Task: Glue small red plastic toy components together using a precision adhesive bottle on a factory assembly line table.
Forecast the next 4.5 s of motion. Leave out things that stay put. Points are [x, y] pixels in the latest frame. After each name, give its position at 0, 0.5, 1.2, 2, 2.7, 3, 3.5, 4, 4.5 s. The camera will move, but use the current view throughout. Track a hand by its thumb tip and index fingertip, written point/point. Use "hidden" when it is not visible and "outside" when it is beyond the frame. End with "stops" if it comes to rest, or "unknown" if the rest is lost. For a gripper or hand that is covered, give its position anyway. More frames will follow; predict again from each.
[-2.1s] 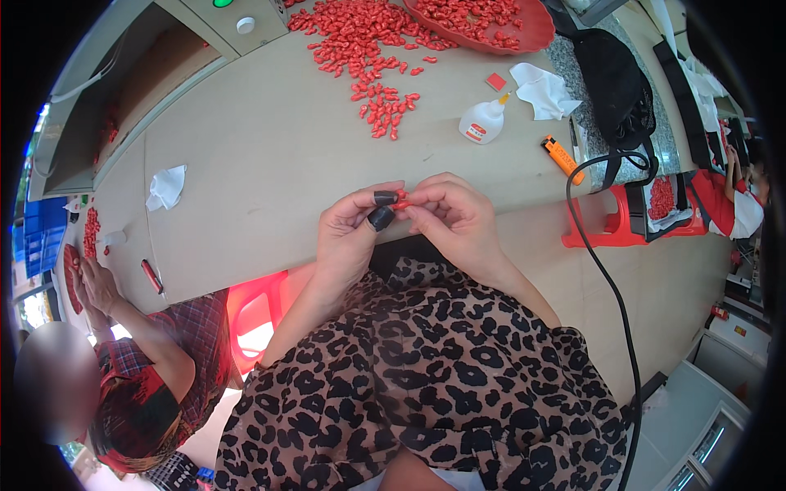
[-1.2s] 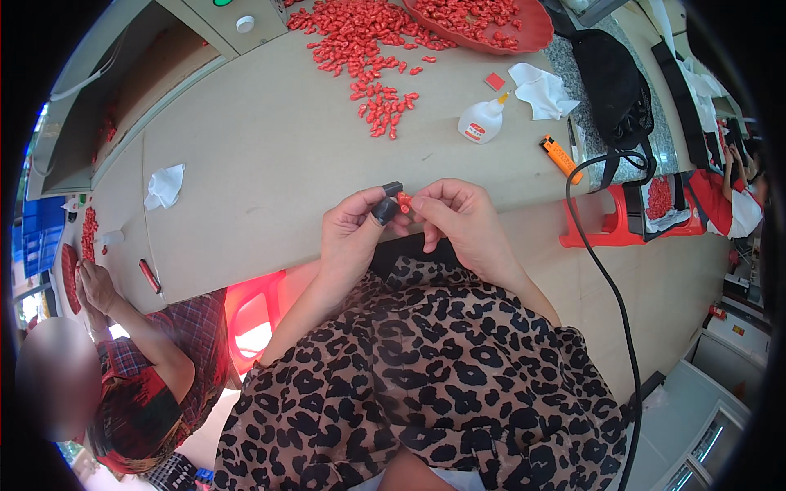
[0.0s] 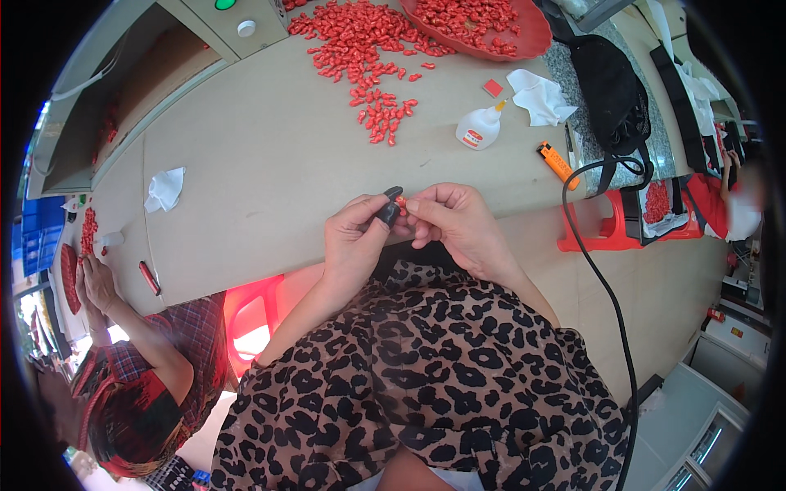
small red plastic toy piece: [400, 203] [383, 171] hidden hidden hidden hidden hidden hidden hidden
small red plastic toy piece: hidden hidden hidden hidden hidden hidden hidden [293, 124] [407, 193]
left hand: [392, 216]/[402, 202] [376, 177]/[382, 162] [416, 34]/[422, 25] [343, 111]/[345, 98] [212, 67]/[207, 60] [219, 54]/[216, 43] [217, 63]/[211, 50] [283, 139]/[299, 115] [387, 198]/[400, 182]
right hand: [416, 204]/[410, 210] [440, 187]/[437, 190] [492, 169]/[491, 172] [498, 164]/[497, 168] [503, 164]/[502, 171] [508, 165]/[508, 173] [510, 162]/[508, 170] [480, 177]/[477, 172] [421, 186]/[414, 185]

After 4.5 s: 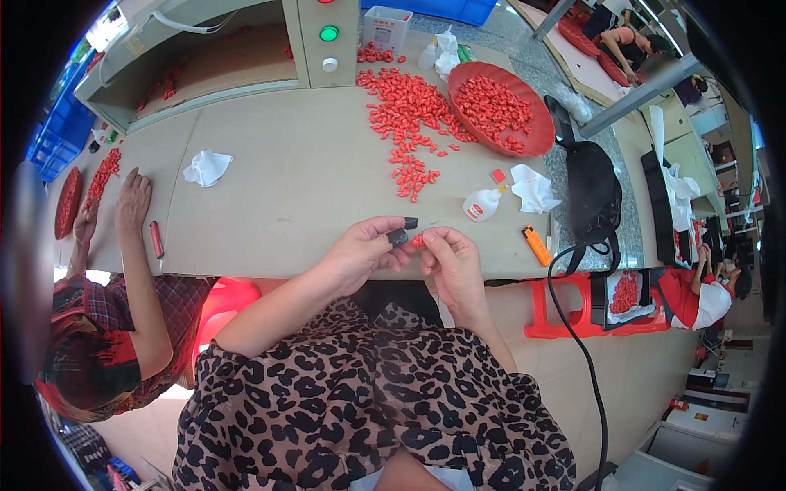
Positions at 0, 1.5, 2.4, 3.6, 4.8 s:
small red plastic toy piece: [418, 241] [391, 225] stops
white glue bottle with yellow nozzle: [481, 204] [466, 225] [452, 236] [449, 236] hidden
left hand: [401, 240]/[413, 231] [385, 233]/[389, 215] stops
right hand: [430, 237]/[424, 236] [475, 228]/[473, 211] [457, 234]/[464, 224] [452, 233]/[461, 224] unknown

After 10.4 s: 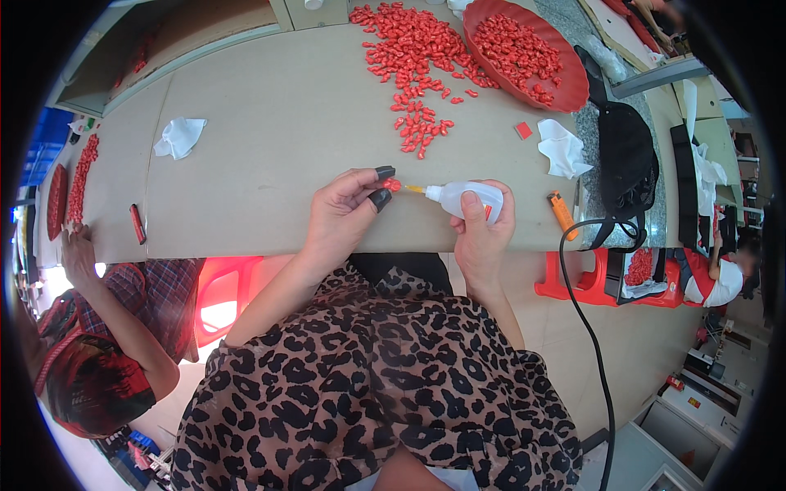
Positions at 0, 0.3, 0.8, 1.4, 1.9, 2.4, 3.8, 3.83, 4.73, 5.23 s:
white glue bottle with yellow nozzle: [468, 200] [468, 201] [495, 181] [490, 183] [481, 184] stops
crumpled white tissue: [562, 149] [562, 149] [562, 149] [562, 149] [562, 145] [475, 285] [416, 257] [416, 257] [490, 246] [541, 181]
right hand: [470, 196]/[481, 188] [468, 197]/[479, 189] [482, 191]/[505, 169] [471, 189]/[494, 164] [551, 173]/[560, 166] [460, 254]/[462, 243] [422, 214]/[427, 208] [422, 215]/[428, 209] [527, 206]/[516, 205] [533, 194]/[549, 189]

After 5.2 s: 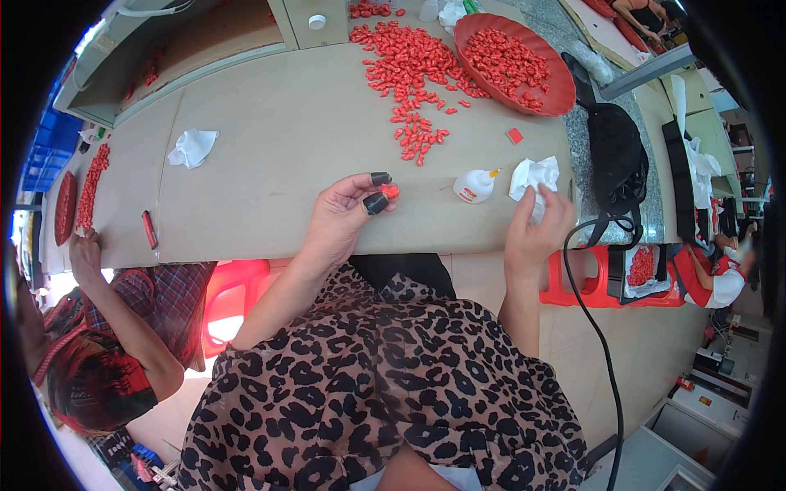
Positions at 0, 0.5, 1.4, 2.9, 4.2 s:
small red plastic toy piece: [389, 191] [398, 203] [394, 213] stops
left hand: [383, 200]/[389, 181] [393, 216]/[395, 198] [387, 216]/[389, 199] stops
right hand: [527, 195]/[542, 189] [411, 218]/[407, 201] [406, 219]/[398, 202] [418, 200]/[418, 193] [418, 215]/[414, 209]

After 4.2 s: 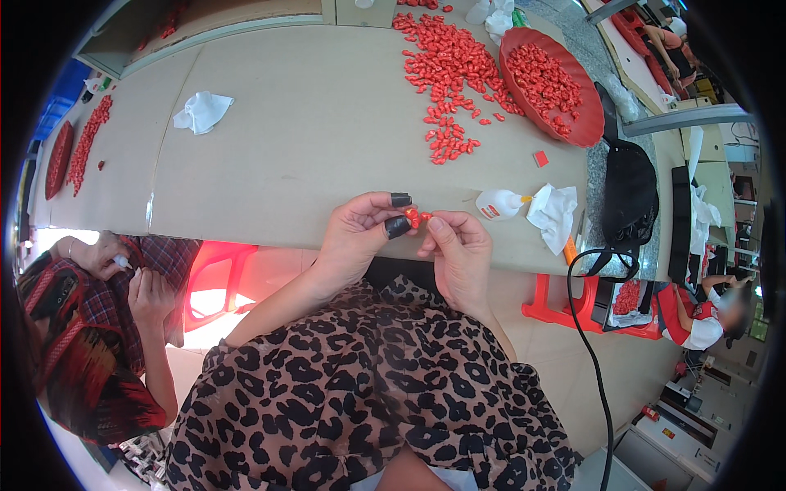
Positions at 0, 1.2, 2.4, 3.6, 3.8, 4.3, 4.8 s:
right hand: [439, 224]/[435, 217] [429, 232]/[430, 224] stops

